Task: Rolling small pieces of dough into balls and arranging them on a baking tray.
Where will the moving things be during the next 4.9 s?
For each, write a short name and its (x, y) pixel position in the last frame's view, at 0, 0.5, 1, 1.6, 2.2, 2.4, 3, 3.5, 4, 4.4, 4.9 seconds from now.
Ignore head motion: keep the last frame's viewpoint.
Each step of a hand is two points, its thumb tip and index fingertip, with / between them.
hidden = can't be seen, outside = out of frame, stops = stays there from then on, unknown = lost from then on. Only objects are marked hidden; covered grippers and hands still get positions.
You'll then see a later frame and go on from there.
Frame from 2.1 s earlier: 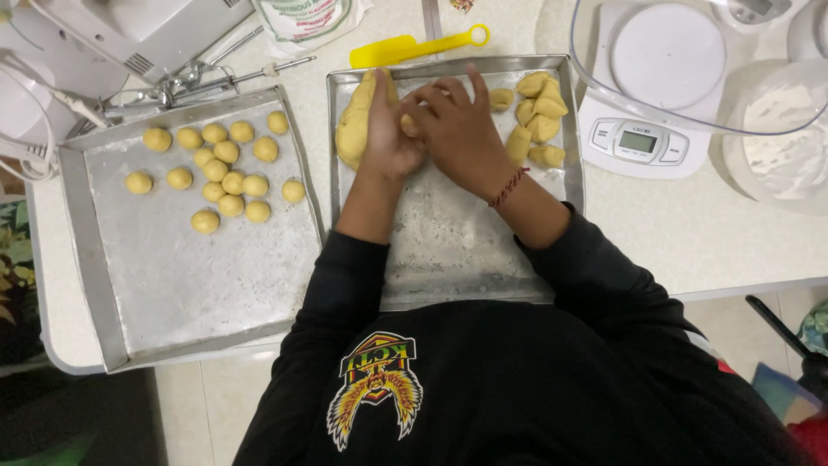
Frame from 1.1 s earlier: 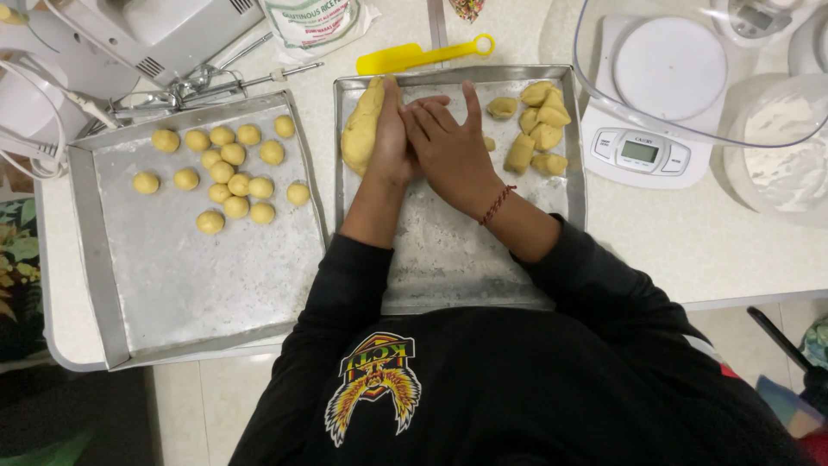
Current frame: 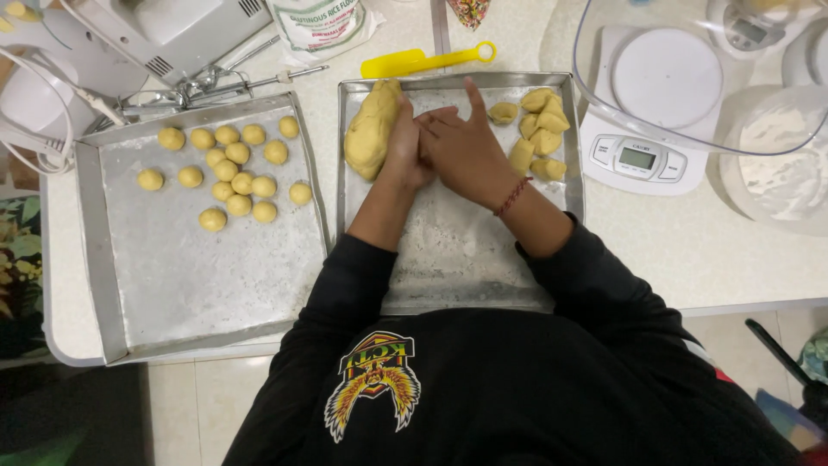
yellow dough ball: (422, 137) (424, 136) (426, 136) (442, 133) (460, 129) (466, 128) (454, 96) (467, 109) (481, 121) (468, 96) (479, 106)
left hand: (400, 92)/(456, 110) (398, 87)/(450, 107) (398, 82)/(441, 101) (399, 87)/(447, 107) (370, 90)/(442, 83) (382, 83)/(429, 82) (402, 95)/(434, 96) (414, 94)/(441, 106) stops
right hand: (438, 143)/(420, 130) (431, 139)/(419, 129) (421, 142)/(427, 120) (429, 141)/(422, 139) (427, 120)/(408, 106) (458, 75)/(468, 105) (460, 81)/(449, 72) (471, 69)/(484, 127) (485, 66)/(476, 101) (479, 75)/(462, 80) (483, 62)/(495, 112)

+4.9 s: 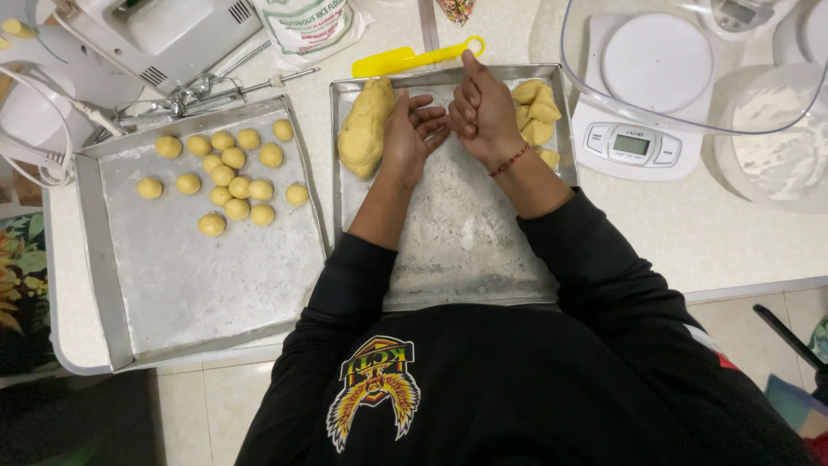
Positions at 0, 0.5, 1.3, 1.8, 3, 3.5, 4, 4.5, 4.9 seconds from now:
right hand: (466, 53)/(480, 102) (471, 52)/(471, 94) (475, 44)/(486, 97) (464, 61)/(462, 77) (443, 86)/(441, 78) (456, 54)/(468, 100) (460, 61)/(447, 75) (454, 55)/(462, 102) (443, 74)/(432, 86)

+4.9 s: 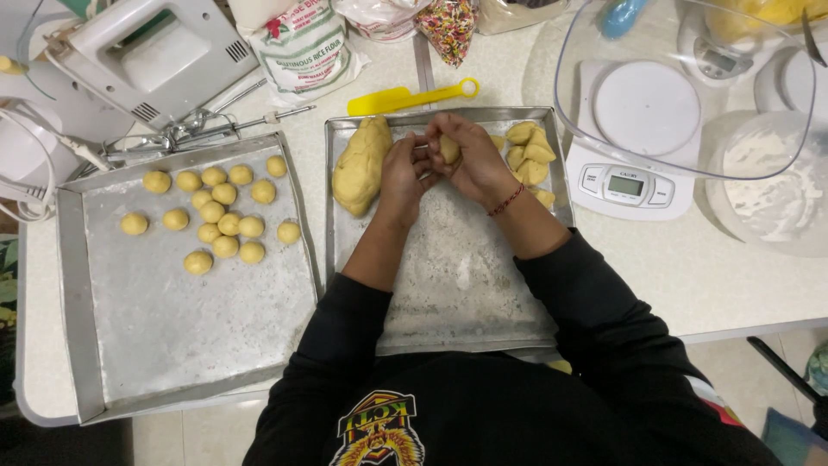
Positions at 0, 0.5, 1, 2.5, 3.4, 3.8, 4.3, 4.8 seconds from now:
yellow dough ball: (449, 148) (439, 138) hidden (448, 158) (454, 156) (449, 156) (434, 139) (451, 153)
right hand: (439, 117)/(428, 128) (440, 121)/(428, 112) (447, 102)/(455, 150) (435, 122)/(421, 125) (446, 110)/(447, 145) (443, 111)/(432, 144) (440, 121)/(427, 119) (450, 101)/(441, 142)

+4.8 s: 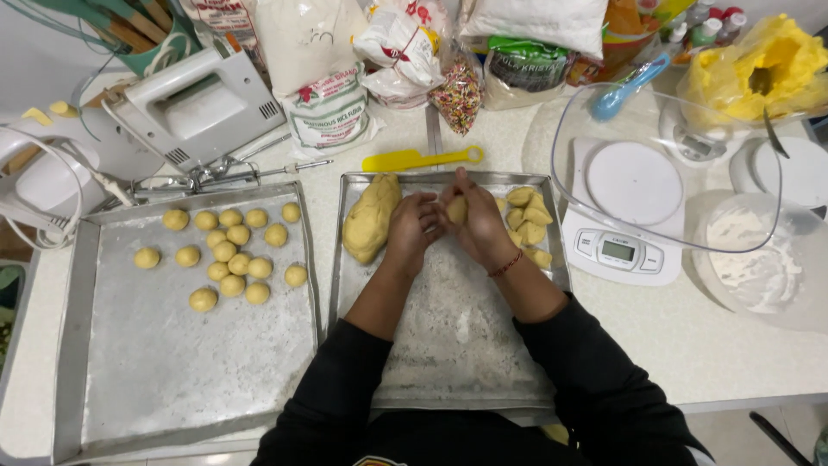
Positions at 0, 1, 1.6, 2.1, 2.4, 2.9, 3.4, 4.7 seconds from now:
yellow dough ball: (457, 210) (430, 232) hidden hidden hidden hidden hidden (412, 216)
left hand: (419, 193)/(435, 196) (420, 181)/(437, 200) (390, 199)/(432, 167) (410, 176)/(467, 177) (372, 183)/(434, 163) (373, 185)/(435, 165) (377, 176)/(437, 166) (364, 178)/(428, 164)
right hand: (458, 164)/(448, 200) (431, 201)/(425, 166) (435, 198)/(442, 154) (426, 212)/(423, 162) (400, 246)/(389, 189) (395, 252)/(385, 196) (390, 257)/(380, 198) (435, 197)/(427, 182)

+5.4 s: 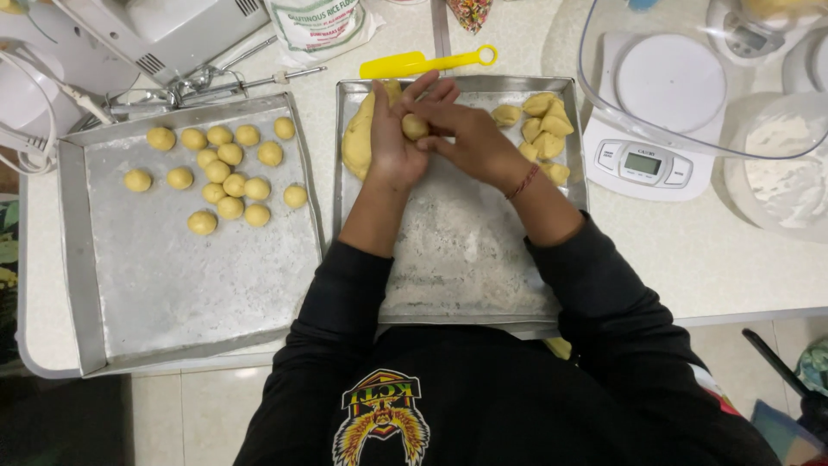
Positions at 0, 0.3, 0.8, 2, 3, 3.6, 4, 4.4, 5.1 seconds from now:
yellow dough ball: (414, 126) (417, 138) (417, 130) hidden (427, 126) (329, 122) (269, 211) stops
cut chunk of yellow dough: (506, 115) (506, 115) (506, 115) (506, 115) (506, 115) (496, 117) (494, 117) (498, 107) (439, 139)
left hand: (372, 81)/(435, 75) (382, 84)/(444, 99) (373, 77)/(438, 79) (392, 89)/(447, 97) (404, 78)/(443, 88) (341, 123)/(327, 112) (276, 210)/(273, 198) (265, 206)/(264, 205) (419, 117)/(451, 130)
right hand: (425, 145)/(403, 103) (426, 144)/(408, 132) (412, 145)/(399, 112) (421, 136)/(411, 130) (419, 136)/(418, 118) (505, 120)/(495, 102) (508, 118)/(500, 108) (497, 118)/(495, 99) (437, 145)/(438, 127)

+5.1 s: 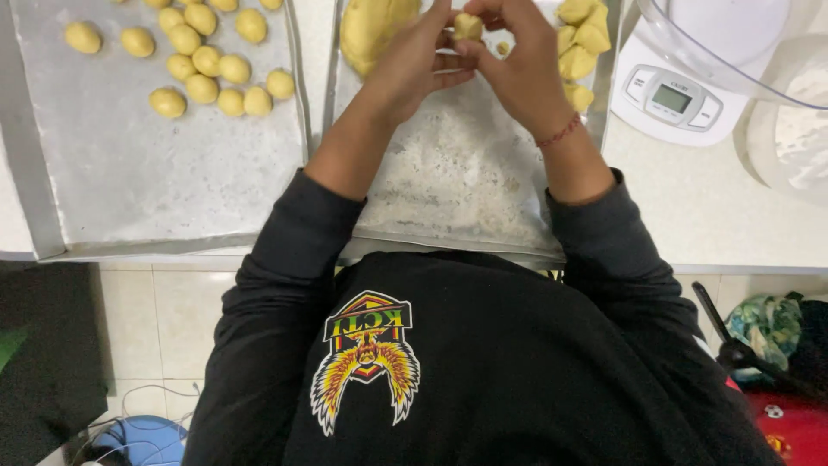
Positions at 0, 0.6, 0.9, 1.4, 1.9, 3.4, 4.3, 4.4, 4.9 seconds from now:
cut chunk of yellow dough: (467, 27) (438, 25) (450, 27) (456, 36) (461, 22) (456, 20) (467, 29) (471, 27) (462, 30)
left hand: outside/(477, 22) outside/(460, 10) (448, 9)/(468, 13) (472, 28)/(482, 40) (467, 14)/(493, 10) outside/(475, 18) outside/(478, 22) outside/(485, 51) outside/(478, 52)
right hand: (459, 38)/(465, 12) (521, 62)/(495, 40) (510, 37)/(503, 44) (464, 49)/(470, 21) (470, 20)/(461, 7) (449, 44)/(463, 12) (467, 47)/(478, 45) (482, 46)/(489, 45) (466, 57)/(461, 11)

